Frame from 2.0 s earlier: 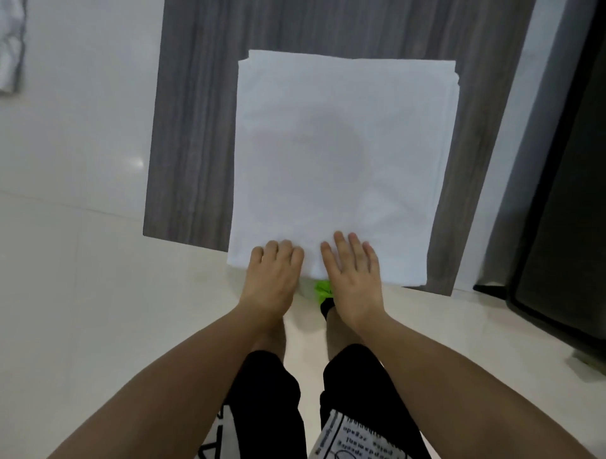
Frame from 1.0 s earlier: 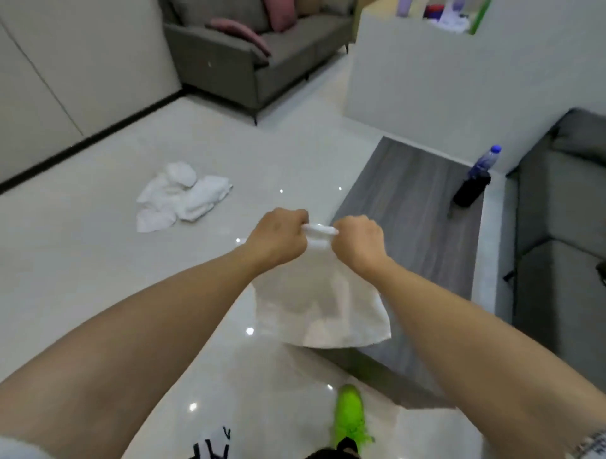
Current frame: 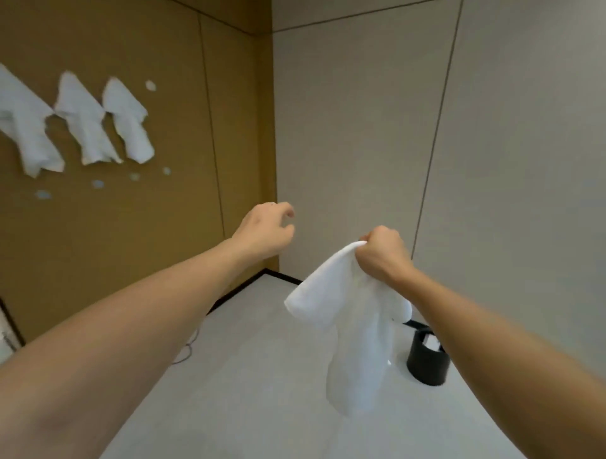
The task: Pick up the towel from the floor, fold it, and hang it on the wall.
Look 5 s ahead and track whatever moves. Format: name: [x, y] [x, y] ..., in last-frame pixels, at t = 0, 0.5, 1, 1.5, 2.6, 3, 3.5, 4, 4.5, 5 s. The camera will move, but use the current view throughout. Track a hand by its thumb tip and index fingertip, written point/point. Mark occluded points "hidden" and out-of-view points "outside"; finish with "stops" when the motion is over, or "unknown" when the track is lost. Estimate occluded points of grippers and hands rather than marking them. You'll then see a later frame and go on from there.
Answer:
white towel: [355, 322] [258, 231] [234, 182] [238, 163] [173, 121] [173, 123] [176, 128] [176, 121] [186, 118] hidden
left hand: [289, 223]/[294, 212] [252, 192]/[249, 181] [231, 163]/[230, 160] [223, 139]/[224, 144] [157, 83]/[153, 82] [156, 85]/[156, 84] [159, 99]/[156, 102] [165, 129]/[156, 123] [177, 142]/[168, 135] [161, 192]/[145, 186]
right hand: [373, 257]/[362, 260] [260, 189]/[254, 189] [235, 160]/[232, 161] [237, 144]/[234, 146] [167, 86]/[171, 91] [164, 90]/[158, 87] [166, 98]/[163, 99] [175, 124]/[172, 115] [179, 142]/[172, 135] [162, 192]/[148, 187]

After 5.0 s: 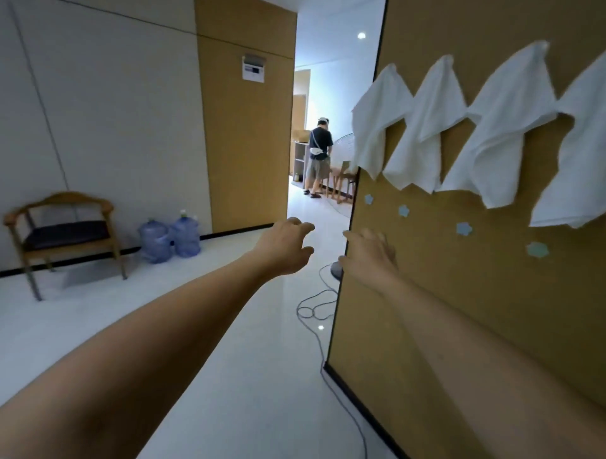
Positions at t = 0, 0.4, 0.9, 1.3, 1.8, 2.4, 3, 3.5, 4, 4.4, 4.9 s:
left hand: [312, 247]/[312, 224] [71, 314]/[69, 289] outside unknown
right hand: [341, 254]/[345, 235] [116, 310]/[125, 286] outside outside unknown

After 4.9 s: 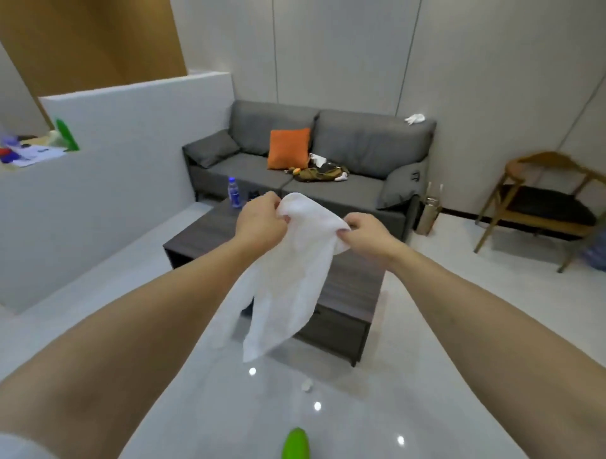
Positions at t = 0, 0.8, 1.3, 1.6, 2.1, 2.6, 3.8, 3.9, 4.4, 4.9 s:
white towel: [289, 274] [512, 203] [546, 173] [487, 156] [392, 145] [296, 107] [354, 232] [359, 236] [333, 238] [318, 259]
left hand: [286, 217]/[282, 207] [536, 177]/[537, 177] [559, 123]/[560, 129] [491, 113]/[481, 116] [367, 114]/[363, 118] [276, 73]/[269, 70] [378, 254]/[379, 254] [377, 257]/[383, 253] [315, 247]/[317, 249] [306, 272]/[296, 277]
right hand: [337, 229]/[340, 237] [546, 167]/[554, 167] [564, 114]/[560, 126] [490, 135]/[490, 143] [387, 128]/[393, 124] [307, 76]/[309, 83] [384, 220]/[383, 223] [380, 220]/[381, 224] [325, 214]/[329, 214] [321, 240]/[319, 241]

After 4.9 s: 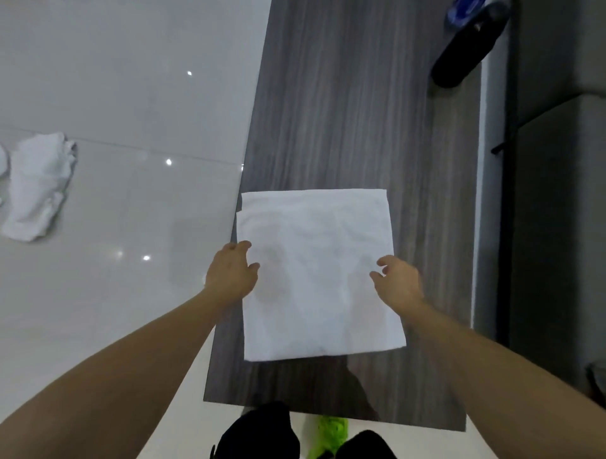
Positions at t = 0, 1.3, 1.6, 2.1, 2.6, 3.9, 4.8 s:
white towel: [319, 274] [322, 257] [321, 258] [322, 258] [322, 258] [384, 53] [329, 305]
left hand: [256, 262]/[246, 243] [266, 190]/[257, 187] [266, 195]/[261, 188] [265, 194]/[264, 190] [270, 189]/[264, 188] [268, 59]/[272, 54] [292, 303]/[288, 305]
right hand: [374, 271]/[379, 263] [380, 192]/[384, 188] [375, 199]/[378, 186] [368, 205]/[371, 200] [366, 205]/[367, 199] [536, 74]/[529, 69] [360, 321]/[367, 314]

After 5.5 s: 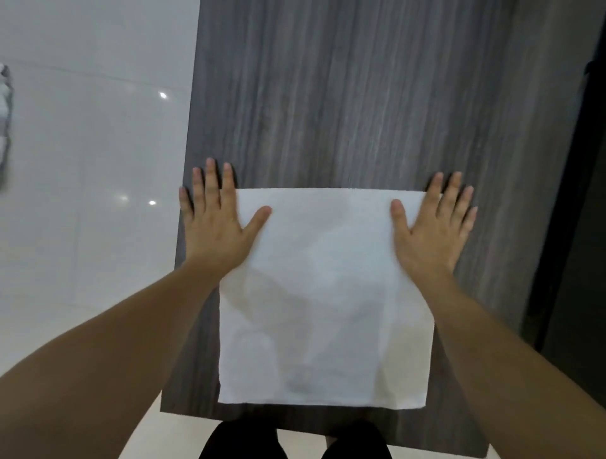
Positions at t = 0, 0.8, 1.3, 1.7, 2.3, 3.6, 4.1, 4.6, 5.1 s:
white towel: [325, 298] [322, 314] hidden hidden hidden hidden hidden hidden outside
left hand: [263, 207]/[224, 167] [297, 230]/[298, 226] unknown
right hand: [395, 205]/[436, 179] [316, 235]/[320, 234] unknown

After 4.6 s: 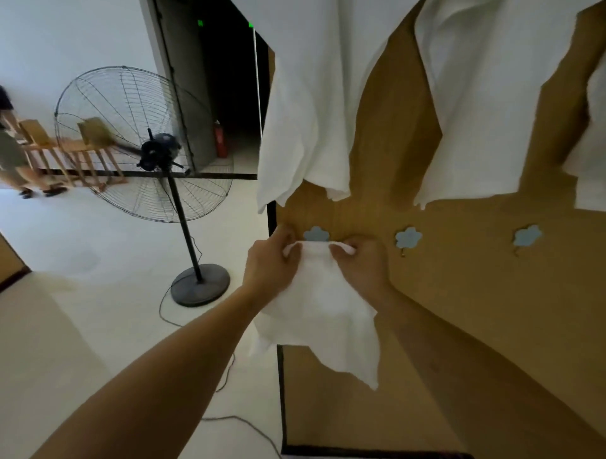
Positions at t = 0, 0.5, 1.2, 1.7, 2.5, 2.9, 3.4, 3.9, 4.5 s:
white towel: [317, 303] [313, 322] [296, 329] [276, 321] hidden hidden hidden hidden hidden
left hand: [297, 240]/[293, 241] [308, 265]/[310, 259] [302, 306]/[305, 298] [326, 329]/[338, 305] unknown
right hand: [333, 243]/[338, 254] [322, 280]/[321, 268] [296, 296]/[302, 292] [343, 393]/[382, 374] unknown

